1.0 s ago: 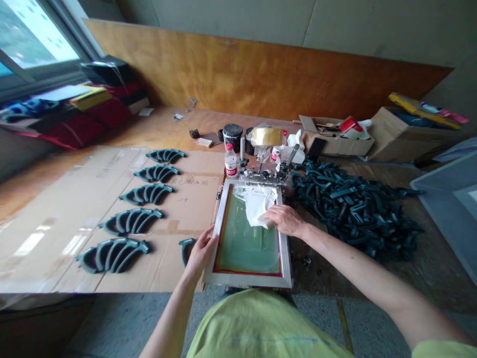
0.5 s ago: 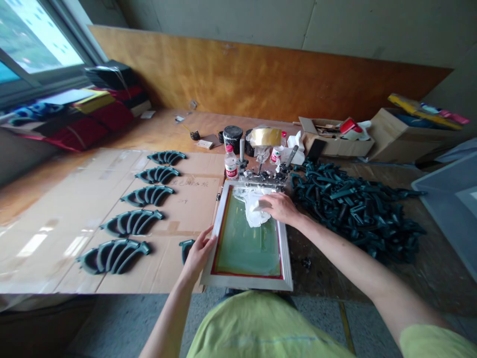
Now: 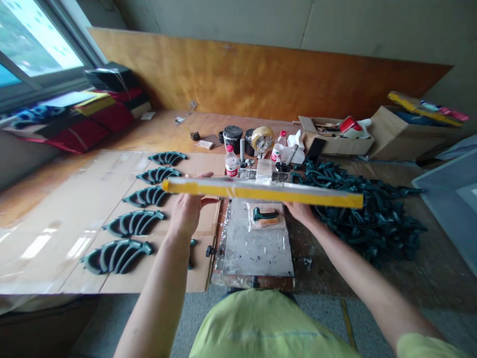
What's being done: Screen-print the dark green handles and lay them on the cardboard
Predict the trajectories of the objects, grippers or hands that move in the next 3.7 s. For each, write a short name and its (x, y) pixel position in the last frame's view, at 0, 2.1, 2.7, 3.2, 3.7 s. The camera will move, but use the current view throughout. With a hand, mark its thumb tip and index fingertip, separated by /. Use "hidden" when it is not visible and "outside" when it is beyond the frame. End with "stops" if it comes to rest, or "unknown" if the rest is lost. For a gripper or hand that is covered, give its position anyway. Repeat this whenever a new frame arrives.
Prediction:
screen-printing frame with green mesh: (261, 192) (253, 230) (250, 234) (250, 235) (261, 185)
ink-covered squeegee: (264, 169) (264, 169) (265, 215) (263, 204) (264, 168)
left hand: (191, 178)/(211, 181) (205, 219)/(213, 218) (219, 237)/(215, 227) (217, 235)/(212, 225) (197, 177)/(211, 177)

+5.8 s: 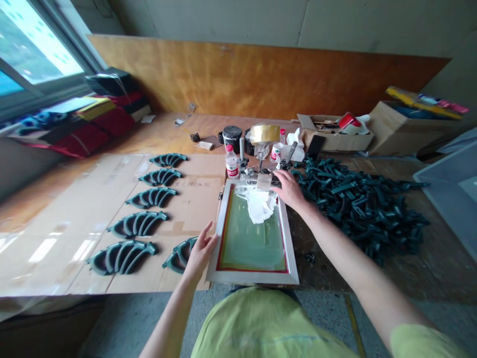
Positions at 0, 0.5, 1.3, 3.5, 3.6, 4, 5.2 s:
screen-printing frame with green mesh: (253, 232) (253, 232) (255, 219) (259, 213) (255, 231) (253, 231) (260, 198)
ink-covered squeegee: (264, 182) (267, 216) (267, 175) (267, 175) (267, 175) (262, 197) (265, 164)
left hand: (218, 234)/(212, 223) (220, 235)/(218, 228) (198, 206)/(212, 208) (192, 201)/(208, 201) (211, 228)/(214, 223) (220, 236)/(217, 228) (193, 188)/(209, 189)
right hand: (276, 187)/(274, 175) (273, 215)/(268, 219) (284, 172)/(283, 164) (287, 204)/(282, 199) (288, 188)/(286, 180) (266, 202)/(264, 201) (290, 181)/(290, 177)

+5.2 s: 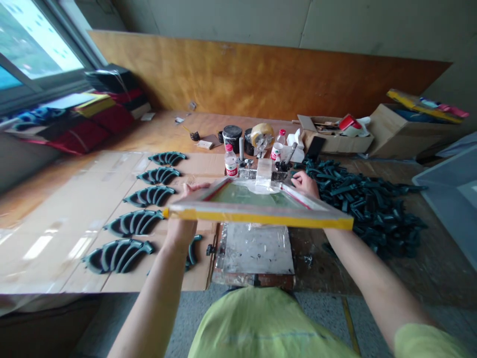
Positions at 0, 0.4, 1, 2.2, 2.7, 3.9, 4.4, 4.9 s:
screen-printing frame with green mesh: (257, 199) (269, 163) (269, 163) (269, 163) (269, 163) (269, 163) (264, 165) (267, 220)
dark green handle: (192, 251) (192, 251) (192, 251) (194, 245) (191, 251) (205, 156) (210, 159) (210, 159)
dark green handle: (183, 252) (183, 252) (183, 252) (183, 250) (179, 256) (197, 156) (204, 160) (204, 160)
dark green handle: (173, 260) (173, 260) (173, 260) (171, 258) (168, 263) (189, 155) (198, 160) (198, 160)
dark green handle: (161, 269) (161, 269) (161, 269) (159, 267) (156, 271) (187, 160) (192, 159) (192, 159)
dark green handle: hidden (263, 212) (158, 285) (150, 280) (144, 285) (181, 162) (183, 161) (186, 161)
dark green handle: hidden hidden (323, 221) (315, 217) (262, 213) hidden (262, 213) hidden
left hand: (190, 187)/(206, 189) (206, 185)/(215, 182) (164, 279)/(176, 280) (195, 250)/(180, 260) (190, 259)/(177, 267) (209, 164)/(201, 160) (195, 169)/(201, 176) (201, 198)/(213, 201)
right hand: (289, 182)/(289, 178) (267, 216)/(266, 212) (324, 221)/(318, 218) (315, 218)/(312, 216) (266, 216)/(260, 215) unknown

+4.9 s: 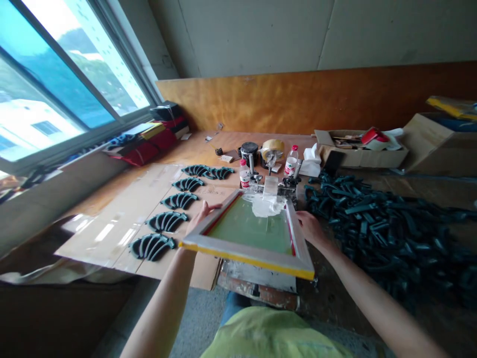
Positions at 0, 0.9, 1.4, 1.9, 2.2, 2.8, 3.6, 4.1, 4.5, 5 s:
screen-printing frame with green mesh: (256, 227) (256, 242) (255, 242) (264, 177) (251, 178) (251, 178) (256, 236) (258, 243) (257, 244) (256, 232)
ink-covered squeegee: (271, 187) (272, 224) (265, 207) hidden hidden hidden (270, 188) (266, 210) (264, 220) (268, 187)
dark green handle: hidden hidden hidden (271, 225) (251, 231) hidden hidden (207, 240) stops
left hand: (210, 204)/(221, 208) (226, 235)/(227, 229) (224, 233)/(224, 226) (206, 175)/(220, 182) (249, 231)/(254, 240) unknown
right hand: (290, 218)/(286, 217) (277, 225)/(273, 229) (267, 212)/(263, 203) (281, 221)/(282, 214) (257, 240)/(258, 237) (340, 249)/(342, 251) (292, 215)/(287, 219) (270, 215)/(268, 215) (273, 223)/(267, 225) (282, 188)/(284, 177)

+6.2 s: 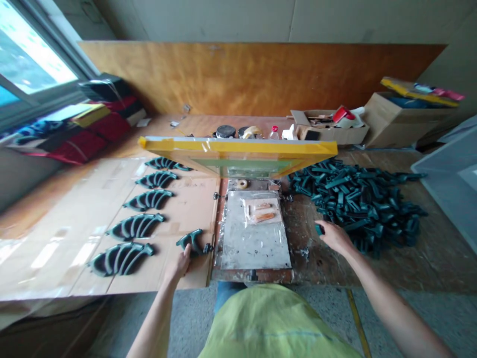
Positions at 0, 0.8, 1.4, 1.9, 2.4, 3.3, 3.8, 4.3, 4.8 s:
screen-printing frame with green mesh: (244, 159) (246, 213) (247, 229) (246, 229) (244, 209) (238, 158) (238, 158) (245, 215) (246, 228)
ink-covered squeegee: (255, 171) (255, 171) (257, 212) (258, 210) (257, 168) (257, 168) (257, 168) (257, 168) (255, 200)
dark green handle: (321, 230) hidden hidden hidden hidden (175, 261) (181, 251) stops
left hand: (196, 245)/(190, 260) (178, 198)/(200, 202) (214, 231)/(209, 223) (214, 231)/(209, 223) unknown
right hand: (325, 235)/(314, 223) (283, 193)/(279, 193) (268, 210)/(262, 213) (261, 211)/(255, 211) (280, 184)/(279, 180) (326, 223)/(319, 224) (271, 212)/(267, 208) (280, 199)/(277, 201) (261, 203)/(257, 204)

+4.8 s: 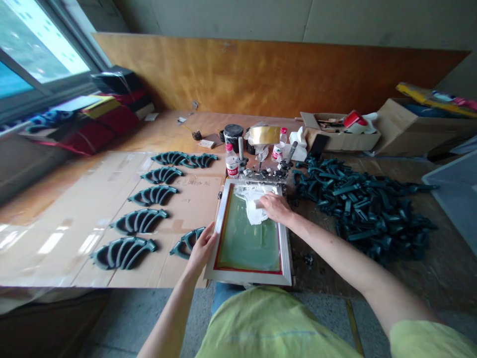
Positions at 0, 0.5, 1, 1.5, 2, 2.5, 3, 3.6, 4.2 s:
screen-printing frame with green mesh: (250, 232) (250, 232) (254, 217) (256, 162) (256, 162) (256, 162) (252, 223) (250, 234) (252, 234)
ink-covered squeegee: (261, 204) (264, 216) (265, 173) (265, 173) (265, 173) (265, 173) (265, 173) (262, 210) (264, 208)
dark green handle: hidden hidden hidden (256, 212) (172, 267) hidden hidden (174, 260) (174, 260)
dark green handle: hidden hidden hidden hidden (343, 227) (270, 214) hidden hidden hidden
left hand: (218, 233)/(213, 225) (218, 233)/(215, 225) (193, 199)/(208, 200) (241, 218)/(247, 223) (176, 263)/(186, 270) (195, 206)/(201, 211) (196, 208)/(208, 208) (217, 233)/(213, 224) (217, 232)/(213, 224)
right hand: (266, 206)/(263, 208) (268, 218)/(262, 220) (288, 176)/(287, 170) (259, 222)/(259, 219) (331, 230)/(332, 236) (275, 218)/(270, 215) unknown

